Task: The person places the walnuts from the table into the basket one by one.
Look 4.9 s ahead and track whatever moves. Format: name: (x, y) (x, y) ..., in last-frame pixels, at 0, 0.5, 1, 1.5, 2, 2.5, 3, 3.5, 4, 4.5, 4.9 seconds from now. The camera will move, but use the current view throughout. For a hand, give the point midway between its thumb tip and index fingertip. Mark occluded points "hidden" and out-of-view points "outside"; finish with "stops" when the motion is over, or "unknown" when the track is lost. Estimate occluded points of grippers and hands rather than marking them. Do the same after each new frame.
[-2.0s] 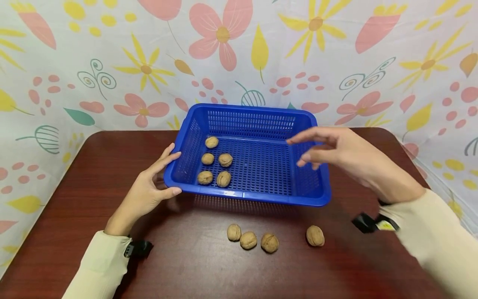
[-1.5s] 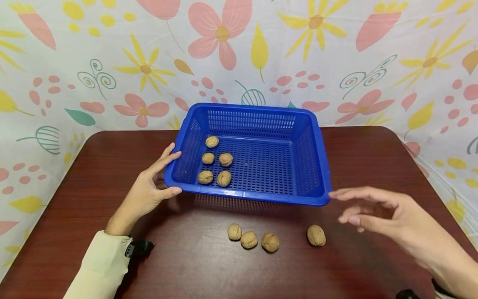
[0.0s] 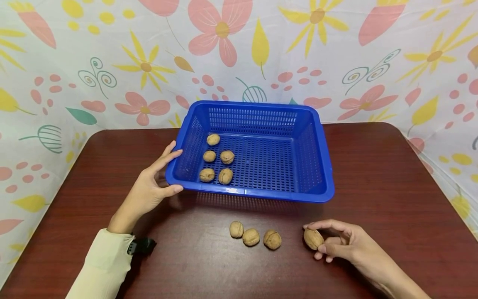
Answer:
large oval walnut: (313, 238) (310, 235) (290, 177) (250, 116) (239, 116) (234, 133) (231, 139) stops
right hand: (322, 237) (319, 232) (297, 176) (258, 115) (246, 114) (242, 131) (238, 136) (238, 137) (244, 126) (256, 128) (291, 157)

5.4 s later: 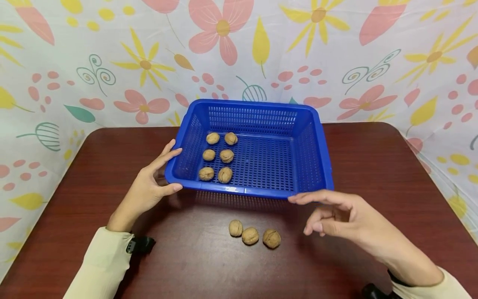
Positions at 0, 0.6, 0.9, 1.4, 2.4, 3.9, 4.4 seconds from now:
dark brown walnut: (272, 239) (272, 239) (272, 239) (272, 239) (278, 205) (243, 170) (246, 173)
right hand: (312, 212) (293, 236) (281, 238) (278, 240) (285, 204) (248, 170) (251, 173)

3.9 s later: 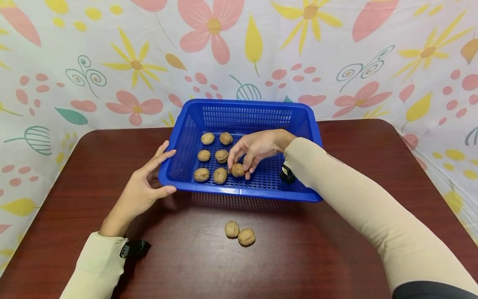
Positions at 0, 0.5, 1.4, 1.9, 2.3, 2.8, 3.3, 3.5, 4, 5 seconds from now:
tan walnut: (246, 237) (246, 237) (246, 237) (246, 237) (246, 237) (246, 237) (245, 238) (246, 239) (251, 234) (240, 119)
right hand: (244, 170) (246, 173) (248, 148) (266, 177) (263, 234) (254, 235) (253, 239) (253, 240) (258, 233) (251, 117)

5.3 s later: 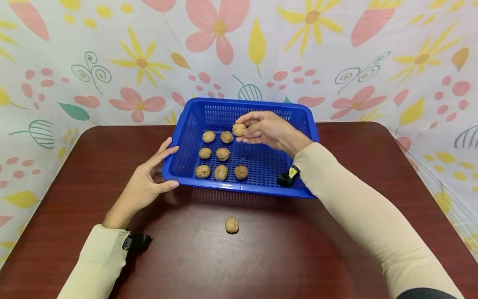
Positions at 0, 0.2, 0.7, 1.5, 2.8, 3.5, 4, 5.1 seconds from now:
tan walnut: (239, 130) (240, 135) (242, 149) stops
small pale walnut: (232, 224) (232, 224) (232, 224) (232, 224) (232, 224) (232, 224) (232, 229) (226, 234)
right hand: (248, 127) (249, 133) (249, 146) (250, 144) (264, 200) (244, 229) (239, 230) (234, 234)

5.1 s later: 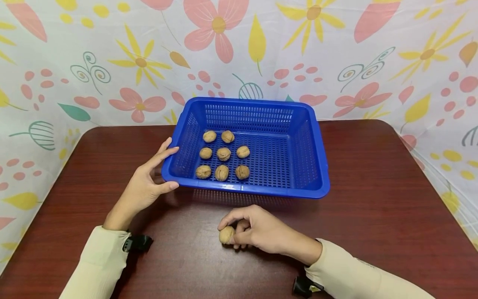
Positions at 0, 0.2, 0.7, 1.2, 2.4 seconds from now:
small pale walnut: (227, 235) (228, 231) (239, 154) (239, 109) (244, 136)
right hand: (235, 235) (236, 229) (243, 153) (245, 107) (250, 133)

